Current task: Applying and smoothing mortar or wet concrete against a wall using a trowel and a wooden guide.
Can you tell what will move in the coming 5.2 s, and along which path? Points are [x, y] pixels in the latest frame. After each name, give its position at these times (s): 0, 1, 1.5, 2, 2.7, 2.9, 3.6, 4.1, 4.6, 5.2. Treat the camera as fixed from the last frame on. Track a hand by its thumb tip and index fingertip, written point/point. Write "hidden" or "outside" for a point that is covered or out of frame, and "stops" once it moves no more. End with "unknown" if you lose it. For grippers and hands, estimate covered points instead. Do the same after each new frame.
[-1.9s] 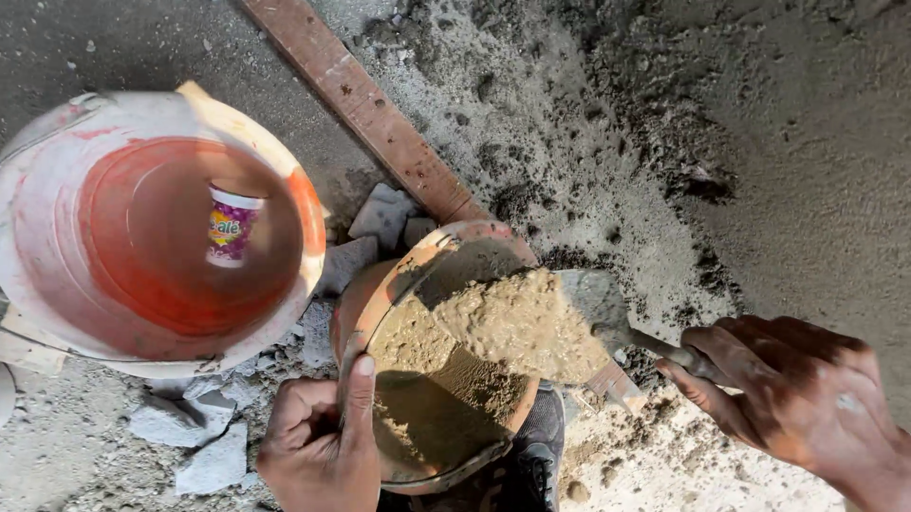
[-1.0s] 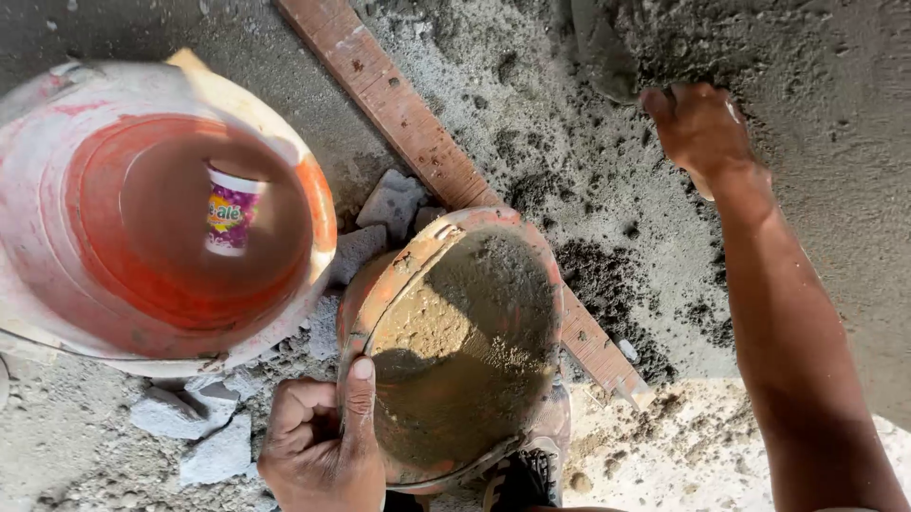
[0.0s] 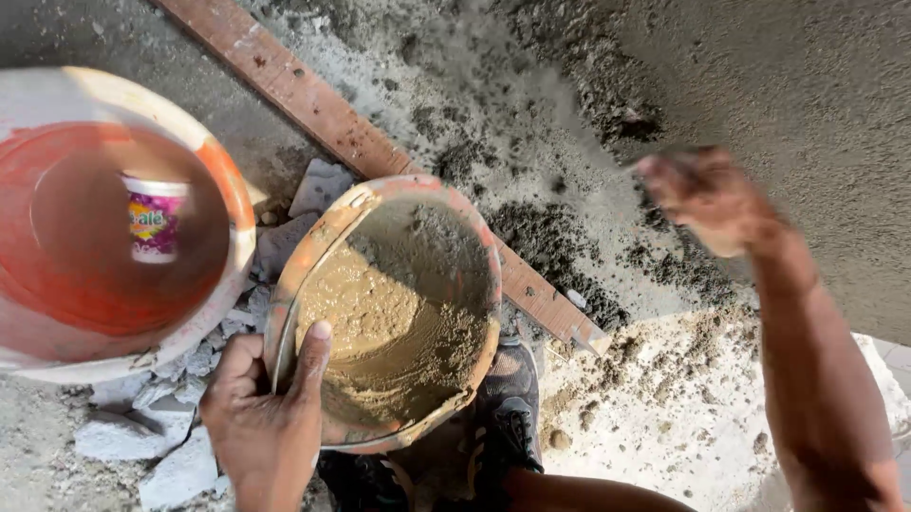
small orange mortar bucket: [384, 314] [386, 312] [392, 313] [393, 316] [394, 320] [391, 320] [395, 293] [425, 248] [360, 322] [366, 320]
pointed trowel with wooden handle: [605, 139] [612, 98] [536, 184] [585, 148] [548, 135] [514, 132] [506, 241] [434, 298] [549, 244] [549, 148]
left hand: [318, 333]/[297, 373] [327, 325]/[301, 344] [328, 332]/[306, 345] [335, 331]/[307, 356] [334, 332]/[309, 361] [329, 332]/[304, 365] [375, 334]/[350, 367] [333, 322]/[323, 353] [289, 356]/[282, 390] [292, 351]/[292, 388]
right hand: [682, 209]/[667, 230] [646, 139]/[666, 163] [586, 196]/[592, 227] [625, 176]/[621, 223] [577, 165]/[562, 190] [554, 153]/[543, 180] [567, 311]/[551, 277] [546, 319]/[502, 306] [616, 252]/[606, 267] [592, 169]/[610, 195]

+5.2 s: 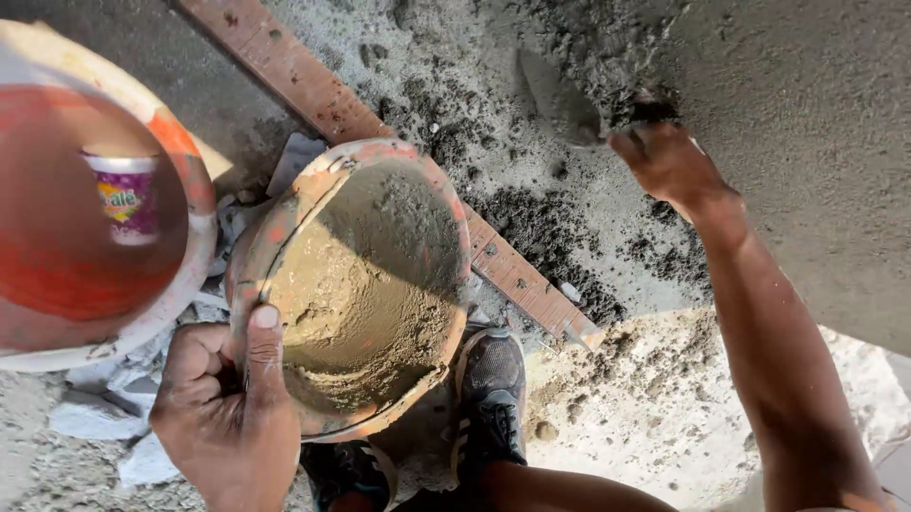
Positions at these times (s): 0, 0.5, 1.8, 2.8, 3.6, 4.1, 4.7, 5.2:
small orange mortar bucket: [352, 290] [349, 297] [336, 302] [326, 295] [347, 297] [344, 303] [359, 295] [362, 297]
pointed trowel with wooden handle: [572, 117] [647, 109] [558, 73] [578, 21] outside [623, 19] [528, 28] [611, 79]
left hand: [264, 318]/[263, 360] [272, 320]/[266, 360] [286, 315]/[275, 357] [285, 310]/[275, 351] [280, 307]/[275, 344] [292, 304]/[280, 341] [276, 303]/[273, 340] [280, 299]/[274, 340]
right hand: [619, 142]/[637, 173] [698, 145]/[698, 188] [595, 94]/[607, 137] [608, 41]/[612, 101] [624, 41]/[652, 74] [664, 69]/[634, 117] [565, 53]/[580, 90] [654, 108]/[664, 151]

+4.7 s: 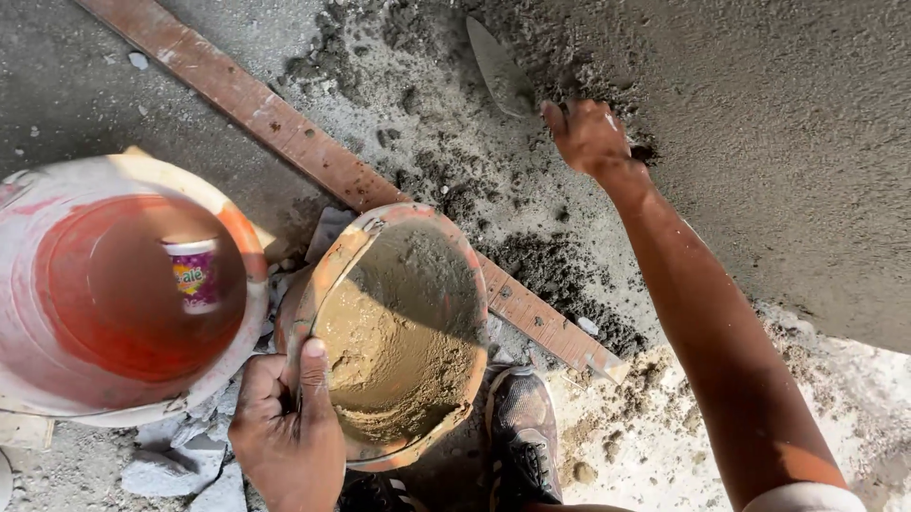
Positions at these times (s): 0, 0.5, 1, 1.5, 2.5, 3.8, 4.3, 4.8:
pointed trowel with wooden handle: [512, 91] [591, 125] [642, 276] [721, 153] [635, 169] [616, 175] [518, 157] [526, 79]
right hand: [548, 108]/[565, 136] [633, 146]/[650, 181] [702, 324]/[726, 332] [760, 182]/[747, 224] [674, 214]/[692, 236] [594, 249]/[605, 241] [556, 185]/[552, 197] [563, 108]/[560, 133]

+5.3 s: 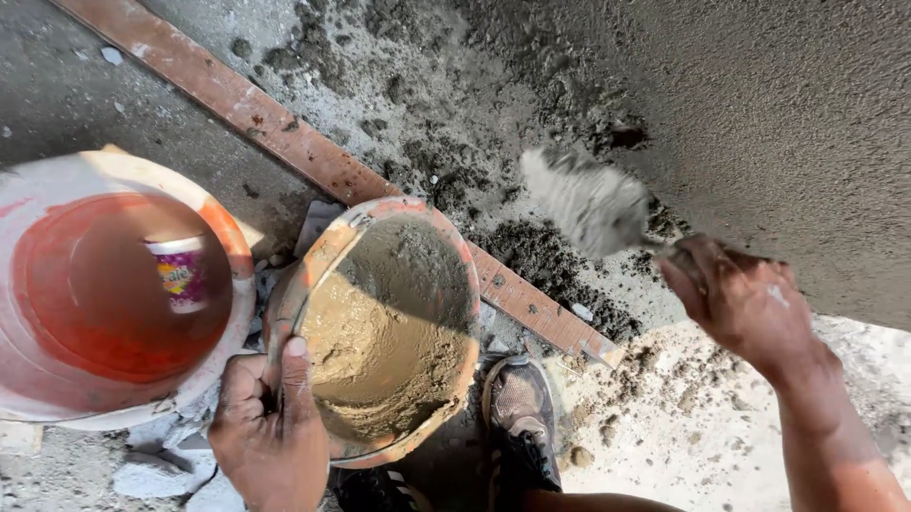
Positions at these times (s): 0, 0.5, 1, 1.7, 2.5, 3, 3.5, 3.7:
small orange mortar bucket: [373, 331] [356, 342] [388, 328] [399, 336] [392, 339] [390, 334] [397, 331] [387, 337]
pointed trowel with wooden handle: [612, 216] [696, 177] [560, 126] [564, 129] [516, 32] [570, 146] [592, 160] [621, 153]
left hand: [297, 350]/[296, 382] [303, 361]/[299, 399] [286, 349]/[290, 388] [299, 351]/[301, 383] [287, 355]/[286, 381] [285, 357]/[282, 389] [296, 350]/[297, 375] [278, 358]/[279, 398]
right hand: [666, 262]/[675, 265] [740, 211]/[711, 235] [581, 200]/[582, 199] [628, 185]/[630, 178] [591, 123]/[597, 112] [606, 225]/[610, 227] [633, 235]/[641, 246] [648, 254]/[640, 225]

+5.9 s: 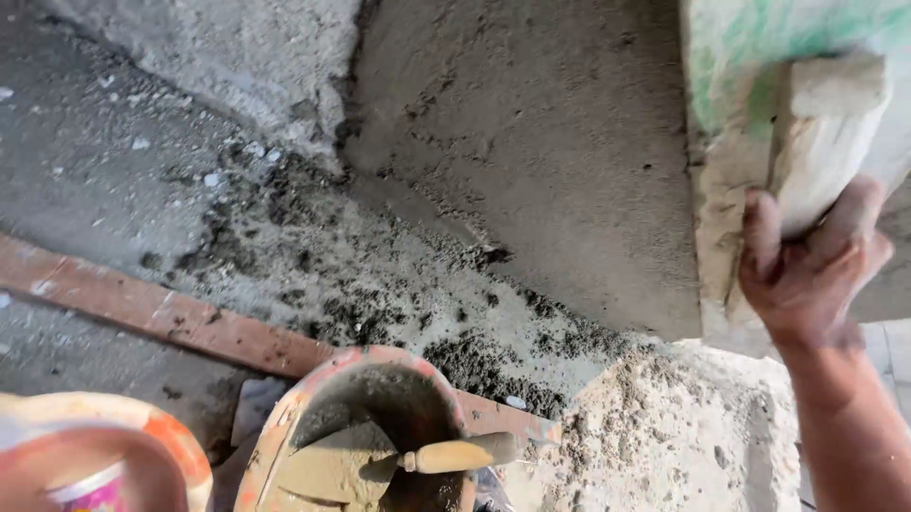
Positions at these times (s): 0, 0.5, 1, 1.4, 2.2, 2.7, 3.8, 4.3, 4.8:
small orange mortar bucket: hidden hidden [375, 472] [364, 468] [351, 473] [351, 479] [372, 457] [361, 451] [356, 462]
long white and green plastering float: [804, 142] [481, 88] [523, 100] [434, 147] [448, 158] [458, 167] [522, 173] [527, 180] [533, 188]
right hand: [749, 206]/[820, 185] [468, 142]/[454, 102] [551, 151]/[523, 156] [392, 154]/[367, 137] unknown

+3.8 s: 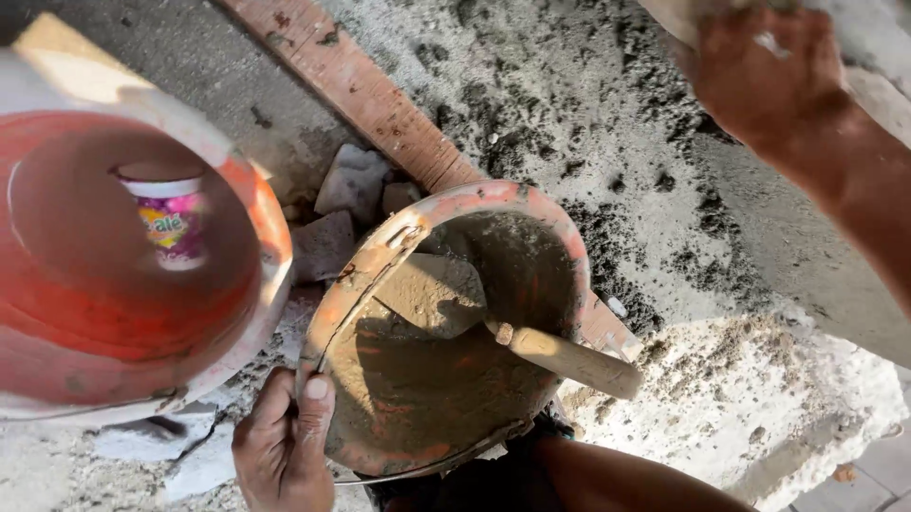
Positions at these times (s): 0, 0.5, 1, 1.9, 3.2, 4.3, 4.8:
small orange mortar bucket: [444, 330] [435, 319] [422, 323] [420, 326] [428, 324] [379, 306] [412, 328]
pointed trowel with wooden handle: [467, 310] [467, 310] [467, 310] [467, 310] [467, 310] [665, 324] [726, 277]
long white and green plastering float: [840, 36] [842, 53] [845, 71] hidden [698, 379] [757, 410] [757, 410]
left hand: [316, 379]/[328, 392] [307, 373]/[319, 381] [285, 381]/[303, 400] [275, 361]/[293, 366] [287, 347]/[303, 335] [240, 343]/[249, 348] [271, 371]/[285, 359]

